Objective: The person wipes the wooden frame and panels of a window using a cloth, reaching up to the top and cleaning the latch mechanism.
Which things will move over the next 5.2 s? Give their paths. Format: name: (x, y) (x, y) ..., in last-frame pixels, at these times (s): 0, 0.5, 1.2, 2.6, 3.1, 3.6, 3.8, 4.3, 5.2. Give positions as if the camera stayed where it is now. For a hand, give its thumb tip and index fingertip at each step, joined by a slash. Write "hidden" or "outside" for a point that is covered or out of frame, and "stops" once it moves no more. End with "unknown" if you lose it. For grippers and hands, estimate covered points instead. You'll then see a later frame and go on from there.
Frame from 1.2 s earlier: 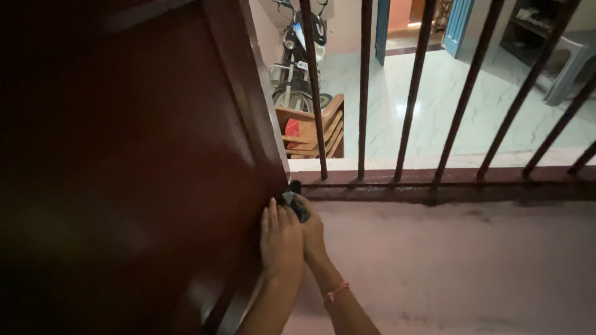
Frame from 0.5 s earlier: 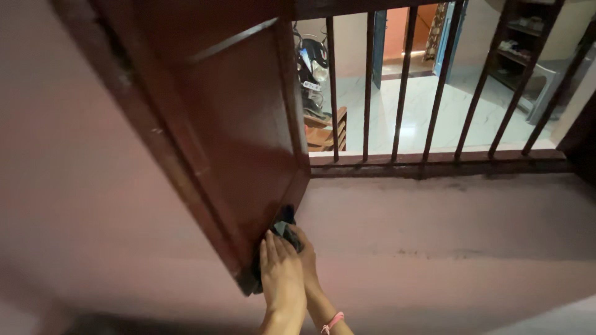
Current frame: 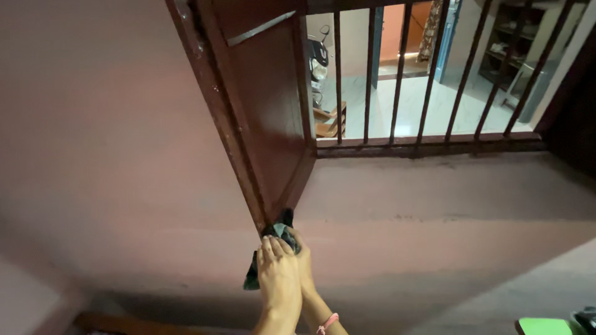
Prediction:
dark green cleaning cloth: (278, 237) (285, 233) (299, 177) (296, 200) (282, 249) (247, 245) (257, 242) (238, 216) (214, 117)
left hand: (284, 255)/(274, 238) (284, 250)/(282, 233) (297, 195)/(294, 176) (292, 222)/(292, 201) (277, 281)/(279, 252) (228, 257)/(221, 234) (232, 254)/(228, 232) (205, 237)/(205, 209) (233, 108)/(180, 99)
right hand: (274, 248)/(281, 231) (282, 235)/(288, 228) (295, 176)/(297, 174) (294, 201)/(296, 199) (277, 253)/(284, 246) (248, 234)/(252, 220) (255, 228)/(263, 211) (232, 198)/(242, 168) (220, 124)/(222, 90)

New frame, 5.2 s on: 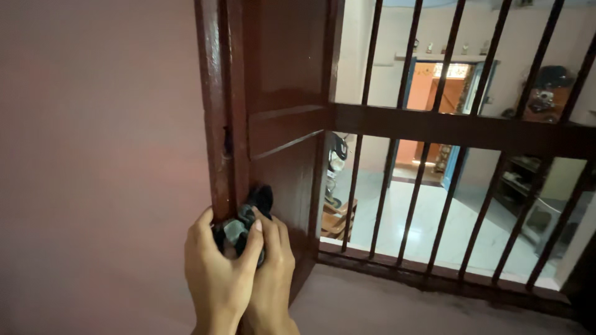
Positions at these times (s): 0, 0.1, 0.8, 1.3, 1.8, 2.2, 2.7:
dark green cleaning cloth: (242, 230) (241, 234) (237, 294) (244, 319) (250, 329) (269, 313) (342, 317)
left hand: (260, 227)/(219, 207) (257, 231)/(219, 211) (245, 291)/(214, 266) (252, 315)/(224, 294) (243, 327)/(216, 317) (251, 316)/(236, 301) (330, 331)/(318, 306)
right hand: (245, 237)/(256, 208) (244, 241)/(254, 212) (246, 295)/(254, 271) (251, 321)/(260, 299) (245, 324)/(262, 307) (260, 317)/(281, 288) (339, 312)/(348, 295)

